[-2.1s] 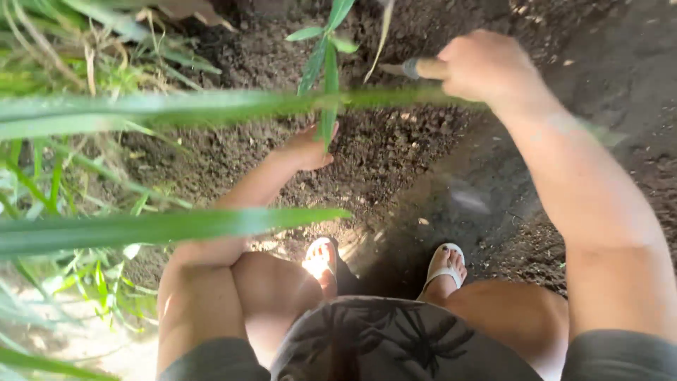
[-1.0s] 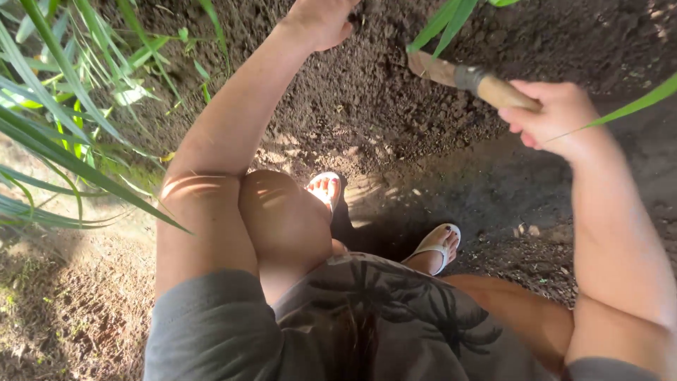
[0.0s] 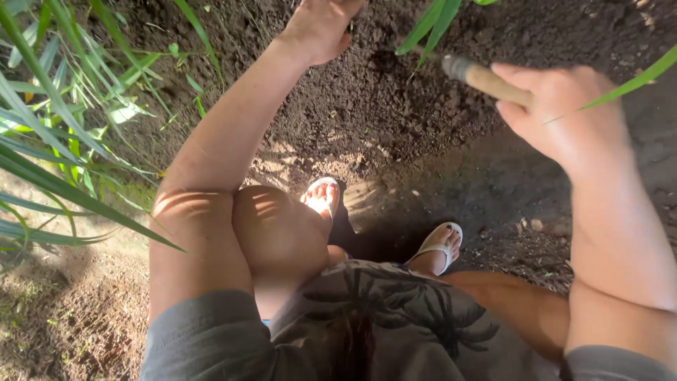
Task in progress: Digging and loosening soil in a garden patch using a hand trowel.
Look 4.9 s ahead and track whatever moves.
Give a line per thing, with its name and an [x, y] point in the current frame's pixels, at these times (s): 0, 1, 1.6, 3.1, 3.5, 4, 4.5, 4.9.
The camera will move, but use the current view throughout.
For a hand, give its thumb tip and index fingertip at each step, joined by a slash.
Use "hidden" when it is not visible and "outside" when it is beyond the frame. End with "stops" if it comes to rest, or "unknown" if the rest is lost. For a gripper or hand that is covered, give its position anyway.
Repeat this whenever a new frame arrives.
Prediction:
wooden-handled hand trowel: [459, 68] [594, 80] [624, 85] [622, 65] [579, 98] [553, 90] [565, 101] [574, 115]
left hand: [342, 32]/outside [400, 100]/[431, 72] [506, 58]/[572, 0] [480, 106]/[509, 59] [474, 107]/[507, 64] [472, 109]/[501, 67] [470, 111]/[501, 72] [345, 105]/[377, 85]
right hand: [498, 107]/[488, 75] [601, 131]/[616, 104] [623, 130]/[629, 107] [602, 128]/[638, 96] [578, 154]/[592, 123] [544, 142]/[557, 110] [575, 156]/[572, 121] [591, 178]/[598, 125]

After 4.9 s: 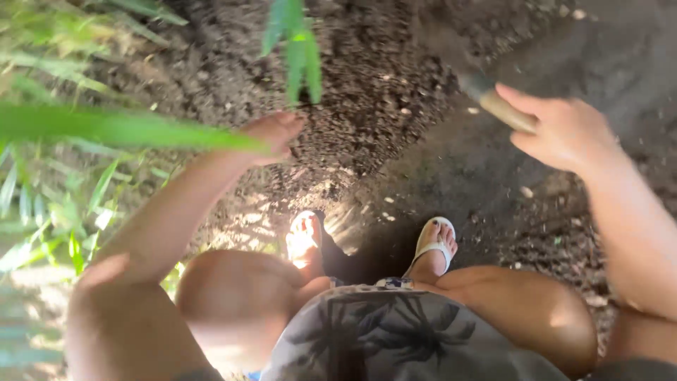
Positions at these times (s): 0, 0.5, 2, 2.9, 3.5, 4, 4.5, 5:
wooden-handled hand trowel: [476, 87] [356, 142] [350, 161] [371, 172] [370, 165] [368, 150] [306, 173] [274, 162]
left hand: [277, 151]/[302, 122] [237, 108]/[204, 63] [250, 115]/[230, 74] [250, 120]/[238, 75] [269, 119]/[254, 74] [267, 137]/[265, 100] [233, 128]/[232, 88] [218, 111]/[199, 73]
right hand: [517, 139]/[501, 88] [402, 160]/[373, 136] [393, 184]/[384, 173] [412, 191]/[385, 174] [411, 188]/[398, 163] [409, 174]/[386, 150] [343, 196]/[324, 176] [308, 176]/[293, 151]

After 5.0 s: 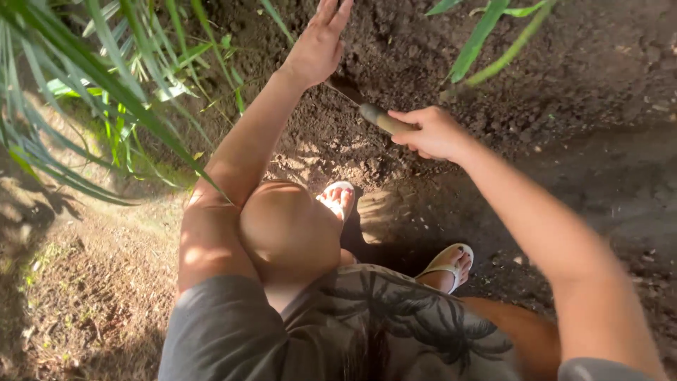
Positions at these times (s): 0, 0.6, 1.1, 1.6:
wooden-handled hand trowel: [371, 113] [444, 64] [402, 52] [402, 28]
left hand: [337, 40]/outside [350, 36]/outside [335, 36]/outside [328, 30]/outside
right hand: [398, 141]/[392, 113] [456, 108]/[460, 84] [419, 91]/[422, 77] [414, 77]/[419, 58]

